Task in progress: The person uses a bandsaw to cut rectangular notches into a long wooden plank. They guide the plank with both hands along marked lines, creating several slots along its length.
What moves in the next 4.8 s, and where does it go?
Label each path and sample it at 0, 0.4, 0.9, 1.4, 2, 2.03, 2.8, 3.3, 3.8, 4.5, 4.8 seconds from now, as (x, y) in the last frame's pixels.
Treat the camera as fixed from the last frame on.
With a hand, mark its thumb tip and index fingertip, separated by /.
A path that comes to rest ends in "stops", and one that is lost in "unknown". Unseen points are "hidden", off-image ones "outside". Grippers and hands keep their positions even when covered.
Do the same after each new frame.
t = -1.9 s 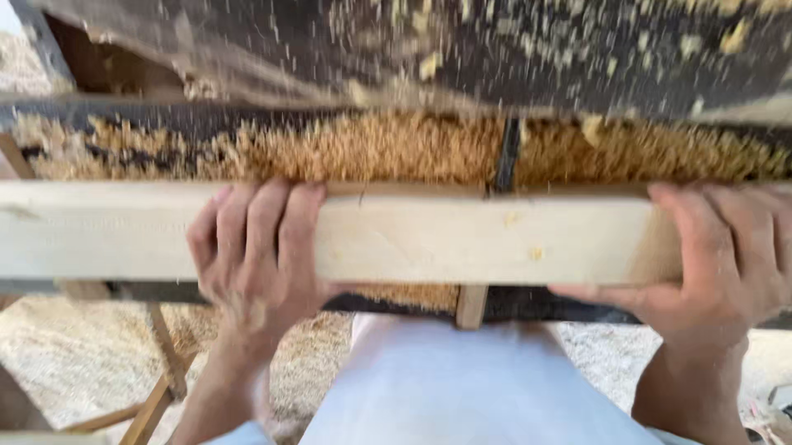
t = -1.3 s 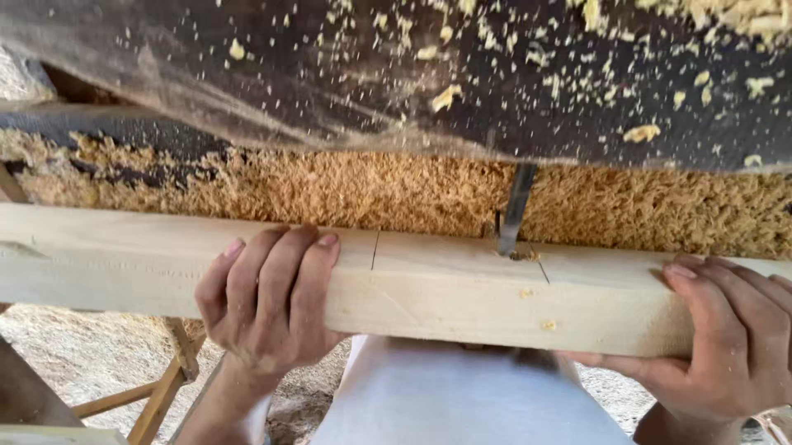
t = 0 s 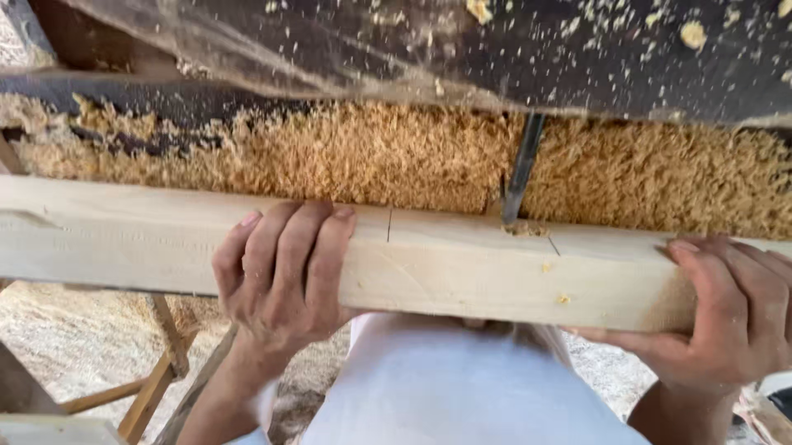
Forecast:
long pale wooden plank: (389, 260) (391, 259) (397, 251) (407, 258) (410, 260) (410, 260) (421, 258) (425, 263) (436, 246) (438, 260) (443, 263)
left hand: (399, 275)/(342, 210) (355, 229)/(342, 208) (369, 231)/(339, 195) (405, 282)/(354, 211) (355, 221)/(357, 207) (355, 222)/(357, 206) (401, 263)/(369, 209) (370, 222)/(374, 205) (377, 213)/(375, 187) (364, 284)/(286, 201) (350, 262)/(287, 218)
right hand: (575, 314)/(685, 255) (600, 330)/(691, 258) (629, 325)/(690, 237) (603, 313)/(706, 253) (635, 344)/(704, 244) (638, 346)/(708, 247) (619, 314)/(712, 250) (639, 338)/(721, 254) (649, 322)/(701, 244) (573, 302)/(680, 249) (575, 315)/(684, 255)

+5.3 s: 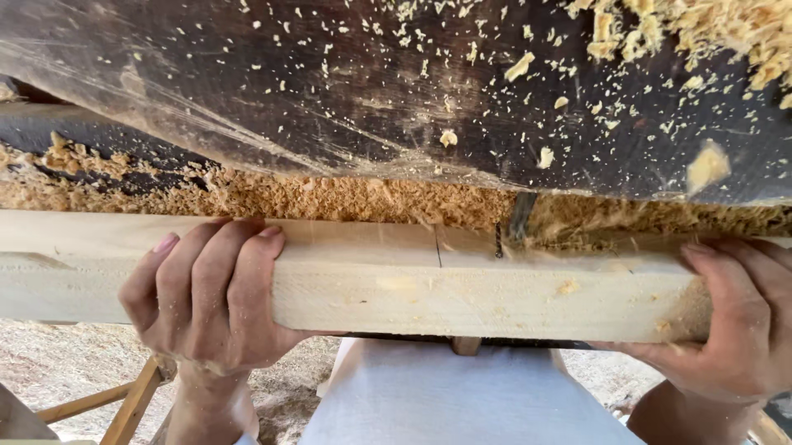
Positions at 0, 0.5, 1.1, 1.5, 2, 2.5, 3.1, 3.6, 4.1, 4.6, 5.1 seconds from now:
long pale wooden plank: (441, 279) (442, 289) (450, 288) (460, 273) (459, 293) (466, 295) (472, 268) (478, 292) (487, 293) (488, 264) (491, 306)
left hand: (342, 285)/(269, 246) (359, 306)/(282, 244) (370, 312)/(289, 249) (361, 297)/(285, 236) (378, 322)/(304, 252) (383, 321)/(304, 257) (380, 301)/(297, 235) (391, 333)/(320, 258) (396, 320)/(321, 253) (394, 294)/(313, 228) (403, 344)/(334, 266)
right hand: (583, 318)/(695, 257) (571, 322)/(681, 274) (599, 322)/(703, 273) (616, 327)/(699, 239) (600, 322)/(698, 282) (618, 352)/(700, 270) (635, 320)/(726, 248) (624, 346)/(713, 281) (644, 356)/(717, 273) (622, 313)/(716, 235) (587, 332)/(677, 278)

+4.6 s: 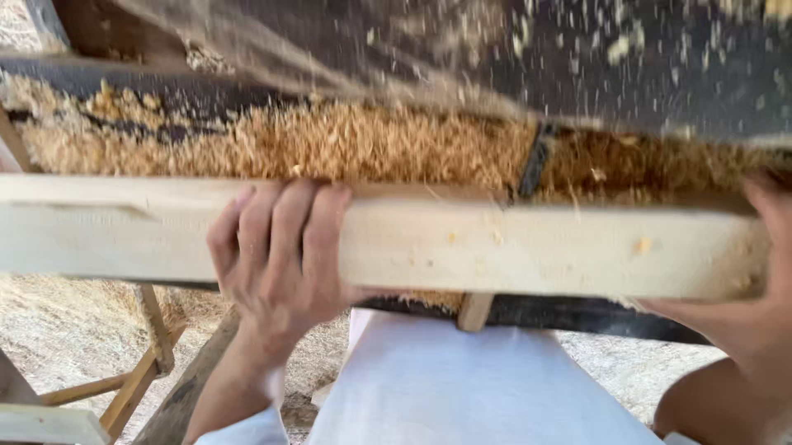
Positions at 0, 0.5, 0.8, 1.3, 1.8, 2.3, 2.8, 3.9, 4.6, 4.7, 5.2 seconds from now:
long pale wooden plank: (497, 241) (499, 279) (502, 276) (509, 271) (517, 263) (515, 277) (521, 279) (511, 273) (510, 264) (519, 261) (510, 262)
left hand: (407, 257)/(333, 189) (414, 306)/(350, 229) (405, 309)/(352, 229) (402, 304)/(353, 220) (399, 273)/(339, 208) (425, 306)/(360, 223) (386, 258)/(358, 226) (420, 282)/(356, 207) (406, 267)/(347, 187) (415, 273)/(355, 193) (419, 270)/(352, 193)
right hand: (628, 304)/(721, 223) (593, 317)/(683, 259) (601, 340)/(677, 266) (622, 326)/(709, 252) (641, 347)/(703, 246) (608, 312)/(703, 259) (629, 349)/(698, 264) (612, 300)/(695, 249) (616, 296)/(710, 236) (619, 302)/(709, 240) (607, 326)/(699, 263)

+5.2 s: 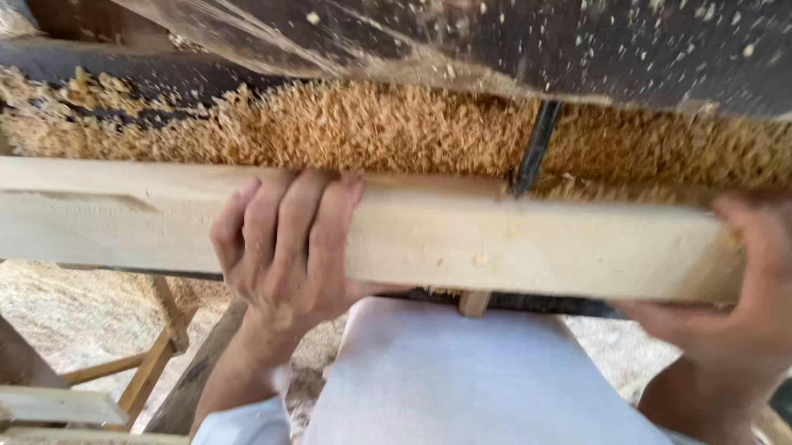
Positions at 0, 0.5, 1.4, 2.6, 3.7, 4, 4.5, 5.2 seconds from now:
long pale wooden plank: (512, 240) (493, 235) (465, 252) (424, 263) (378, 240) (367, 242) (367, 236) (502, 246)
left hand: (417, 252)/(345, 173) (402, 262)/(323, 185) (369, 246)/(307, 192) (352, 266)/(283, 214) (308, 253)/(237, 213) (294, 263)/(227, 216) (301, 257)/(223, 204) (443, 277)/(374, 191)
right hand: (613, 301)/(713, 236) (599, 279)/(702, 218) (577, 296)/(672, 222) (519, 302)/(602, 233) (475, 287)/(559, 234) (454, 301)/(541, 234) (480, 285)/(559, 227) (612, 299)/(682, 225)

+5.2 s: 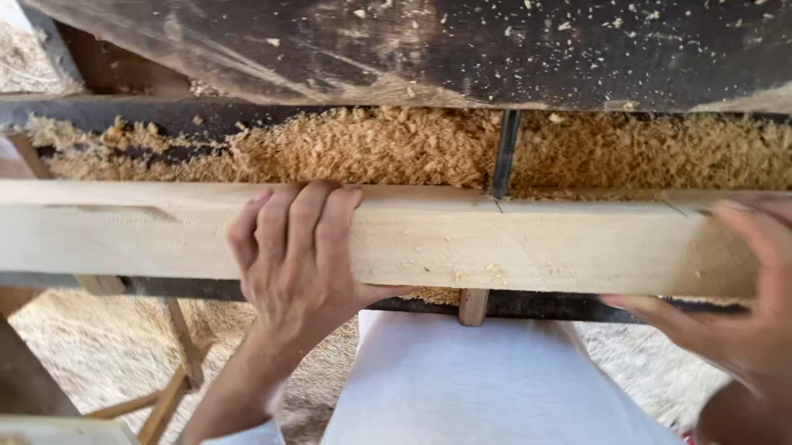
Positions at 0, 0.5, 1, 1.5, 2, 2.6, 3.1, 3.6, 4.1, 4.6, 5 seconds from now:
long pale wooden plank: (500, 242) (435, 240) (359, 237) (468, 223) (435, 213) (394, 265) (417, 238) (422, 226) (428, 278) (410, 272) (353, 255)
left hand: (439, 275)/(360, 188) (331, 222)/(332, 182) (327, 264)/(253, 196) (433, 257)/(370, 169) (357, 207)/(352, 156) (369, 286)/(315, 234) outside/(427, 384) outside (418, 338)/(328, 260) (375, 286)/(318, 239) (305, 248)/(260, 215)
right hand: (629, 297)/(693, 210) (632, 284)/(708, 213) (563, 275)/(649, 207) (639, 274)/(723, 183) (557, 190)/(606, 138) (593, 309)/(656, 234) (625, 295)/(748, 268) (634, 299)/(747, 278) (632, 291)/(745, 253) (619, 287)/(708, 262) (584, 276)/(668, 254)

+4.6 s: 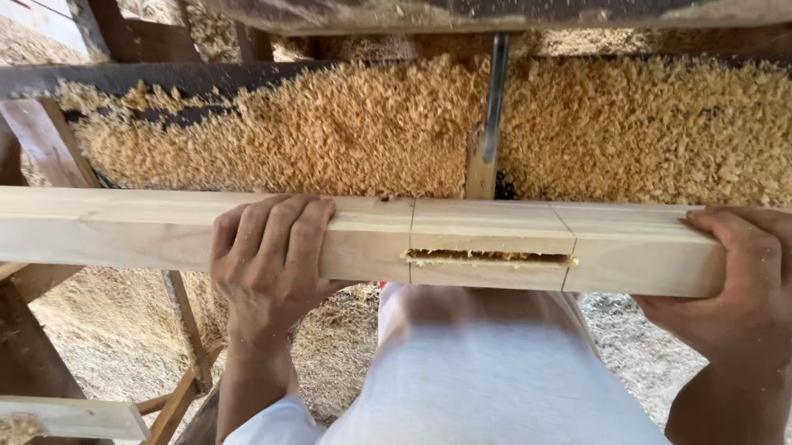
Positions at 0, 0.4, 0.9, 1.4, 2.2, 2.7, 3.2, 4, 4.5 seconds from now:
long pale wooden plank: (411, 240) (357, 221) (338, 210) (340, 203) (340, 183) (340, 197) (356, 214) (363, 206) (369, 211)
left hand: (377, 253)/(323, 207) (311, 214)/(269, 184) (279, 185)/(252, 174) (288, 182)/(258, 176) (283, 170)/(248, 157) (313, 191)/(253, 144) (329, 208)/(272, 176) (311, 190)/(272, 179) (329, 201)/(285, 172)
right hand: (619, 255)/(702, 218) (583, 244)/(662, 212) (575, 233)/(649, 200) (596, 218)/(655, 187) (596, 192)/(664, 146) (573, 206)/(662, 164) (584, 268)/(660, 210) (602, 241)/(679, 172) (604, 226)/(676, 188)

